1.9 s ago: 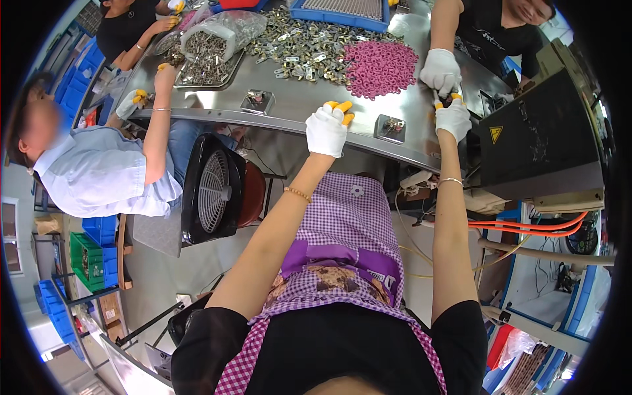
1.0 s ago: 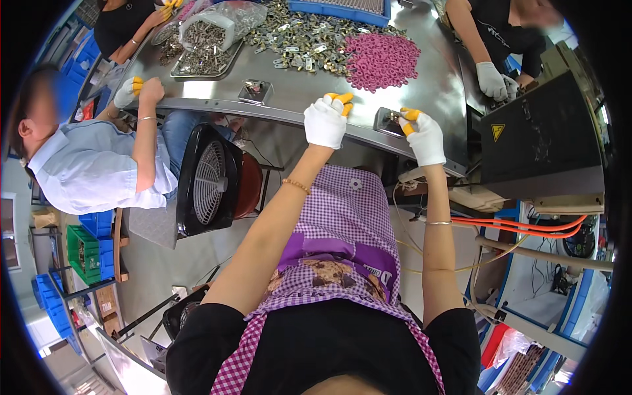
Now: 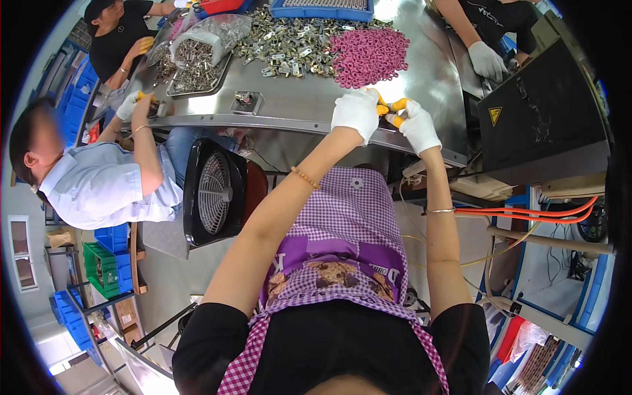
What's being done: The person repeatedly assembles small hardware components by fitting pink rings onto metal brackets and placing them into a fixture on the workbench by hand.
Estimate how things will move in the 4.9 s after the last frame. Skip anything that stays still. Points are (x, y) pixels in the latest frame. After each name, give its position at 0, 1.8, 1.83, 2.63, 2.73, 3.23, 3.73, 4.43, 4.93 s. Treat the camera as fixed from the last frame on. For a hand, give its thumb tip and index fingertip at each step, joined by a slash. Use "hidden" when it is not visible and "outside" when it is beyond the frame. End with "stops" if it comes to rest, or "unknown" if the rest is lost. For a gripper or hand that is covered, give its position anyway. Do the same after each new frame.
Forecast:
square metal fixture block: (387, 118) (447, 74) (447, 74) hidden hidden hidden hidden hidden hidden
square metal fixture block: (246, 103) (246, 103) (246, 103) (359, 112) (361, 114) (368, 119) (435, 82) (437, 80) (454, 79)
left hand: (372, 107)/(366, 103) (293, 79)/(291, 73) (293, 78)/(291, 73) (309, 74)/(305, 70) (335, 83)/(331, 77) (355, 97)/(350, 91) (325, 101)/(323, 90) (305, 105)/(302, 94) (343, 101)/(342, 96)
right hand: (387, 119)/(390, 108) (415, 80)/(424, 73) (407, 80)/(415, 72) (369, 113)/(369, 105) (370, 113)/(370, 106) (367, 125)/(372, 111) (434, 87)/(446, 85) (435, 85)/(447, 84) unknown

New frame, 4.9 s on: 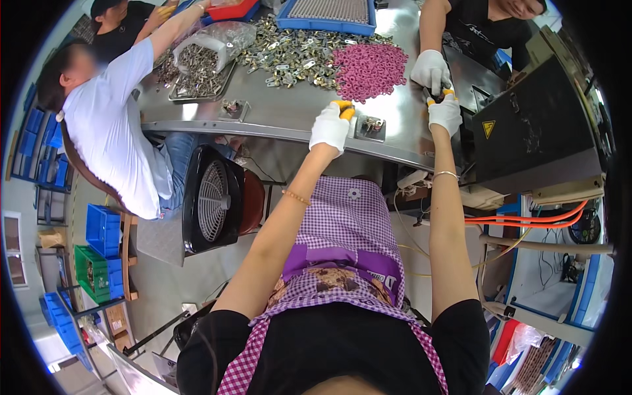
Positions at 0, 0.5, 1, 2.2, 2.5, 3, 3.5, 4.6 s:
square metal fixture block: (450, 94) (466, 94) hidden hidden hidden hidden hidden hidden
square metal fixture block: (371, 128) (371, 128) (371, 128) (375, 131) (422, 108) (432, 95) (438, 95) hidden
square metal fixture block: (233, 110) (233, 110) (233, 110) (233, 110) (275, 113) (339, 122) (366, 127) (367, 128)
left hand: (345, 114)/(344, 110) (330, 113)/(322, 110) (328, 113)/(322, 108) (368, 120)/(359, 112) (245, 76)/(228, 76) (293, 93)/(291, 91) (302, 102)/(297, 98) (358, 111)/(355, 108)

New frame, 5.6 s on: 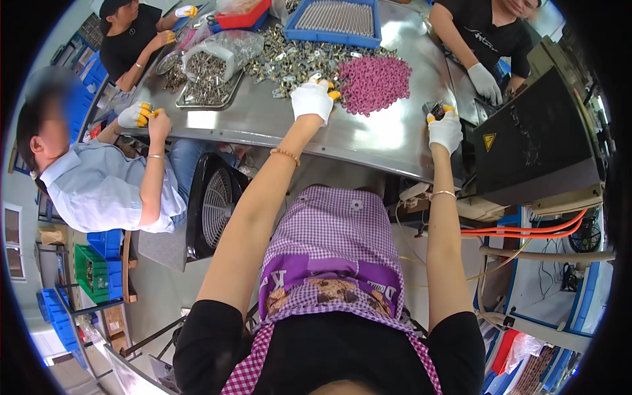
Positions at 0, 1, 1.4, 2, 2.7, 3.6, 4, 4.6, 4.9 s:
left hand: (332, 95)/(325, 85) (314, 119)/(308, 114) (359, 139)/(355, 131) (360, 141)/(355, 133) (223, 95)/(226, 93) (324, 134)/(318, 128) (322, 133)/(319, 126) (355, 139)/(353, 131) (362, 125)/(358, 116)
right hand: (434, 117)/(444, 112) (433, 116)/(444, 113) (434, 115)/(444, 113) (380, 101)/(392, 86) (405, 109)/(408, 102) (407, 122)/(411, 120) (388, 119)/(389, 114) (371, 139)/(373, 131) (368, 131)/(370, 122)

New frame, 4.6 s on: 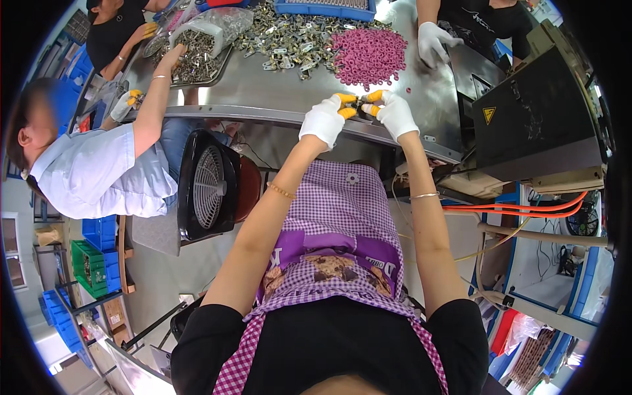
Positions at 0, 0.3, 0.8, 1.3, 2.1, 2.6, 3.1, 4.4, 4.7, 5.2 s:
square metal fixture block: (362, 110) (364, 111) (363, 112) (444, 135) (437, 93) (439, 90) (445, 93) hidden hidden hidden
square metal fixture block: hidden hidden hidden hidden hidden (248, 92) (248, 92) (248, 92) (248, 92) (274, 98)
left hand: (350, 111)/(349, 103) (358, 97)/(354, 88) (354, 92)/(347, 77) (241, 59)/(247, 54) (174, 86)/(177, 94) (93, 131)/(101, 125) (102, 105)/(108, 80) (124, 203)/(86, 179) (156, 78)/(130, 59) (264, 74)/(265, 79)
right hand: (368, 111)/(369, 104) (364, 103)/(367, 94) (368, 119)/(369, 100) (444, 145)/(453, 138) (434, 101)/(445, 95) (430, 97)/(440, 91) (439, 99)/(452, 97) (409, 104)/(413, 101) (409, 108)/(413, 106) (410, 109)/(415, 108)

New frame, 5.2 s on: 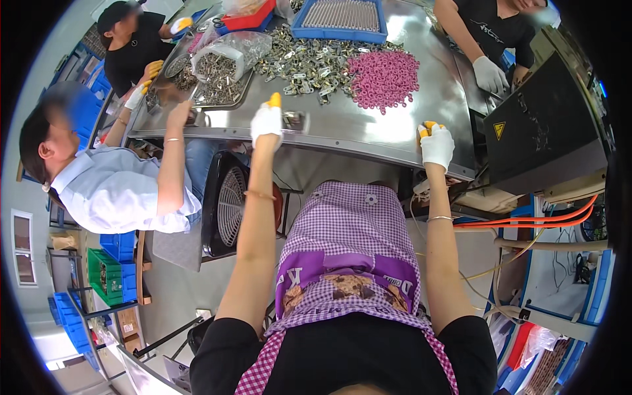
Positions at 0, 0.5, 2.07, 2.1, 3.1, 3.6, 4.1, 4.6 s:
square metal fixture block: (293, 121) (375, 131) (426, 121) (427, 121) (447, 112) stops
square metal fixture block: (195, 118) (195, 118) (195, 118) (195, 118) (195, 118) (306, 125) (382, 132) (382, 132)
left hand: (283, 98)/(283, 103) (319, 101)/(314, 95) (418, 133)/(404, 109) (414, 132)/(399, 110) (337, 135)/(323, 110) (289, 107)/(288, 118) (320, 95)/(322, 85) (337, 116)/(334, 108)
right hand: (423, 128)/(428, 127) (408, 123)/(410, 121) (420, 139)/(430, 129) (427, 133)/(437, 127) (444, 119)/(454, 115) stops

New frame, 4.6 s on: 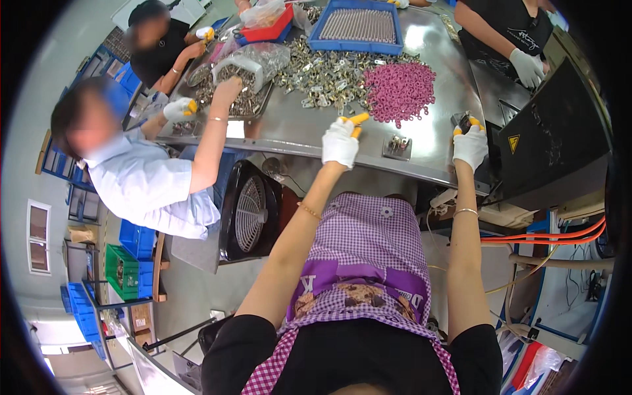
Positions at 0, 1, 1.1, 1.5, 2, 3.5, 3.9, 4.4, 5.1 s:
square metal fixture block: (397, 147) (397, 147) (397, 147) (397, 147) (397, 147) (399, 147) (402, 149) (412, 147) (463, 117)
left hand: (354, 129)/(351, 121) (361, 132)/(361, 128) (362, 133)/(362, 129) (363, 133)/(362, 128) (364, 137)/(360, 129) (391, 132)/(385, 129) (393, 137)/(385, 134) (355, 114)/(342, 99) (355, 113)/(346, 105)
right hand: (460, 128)/(471, 124) (461, 124)/(473, 119) (461, 125)/(473, 120) (461, 125)/(472, 120) (461, 126)/(473, 121) (402, 145)/(403, 136) (403, 148)/(403, 138) (417, 157)/(422, 140) (462, 123)/(473, 117)

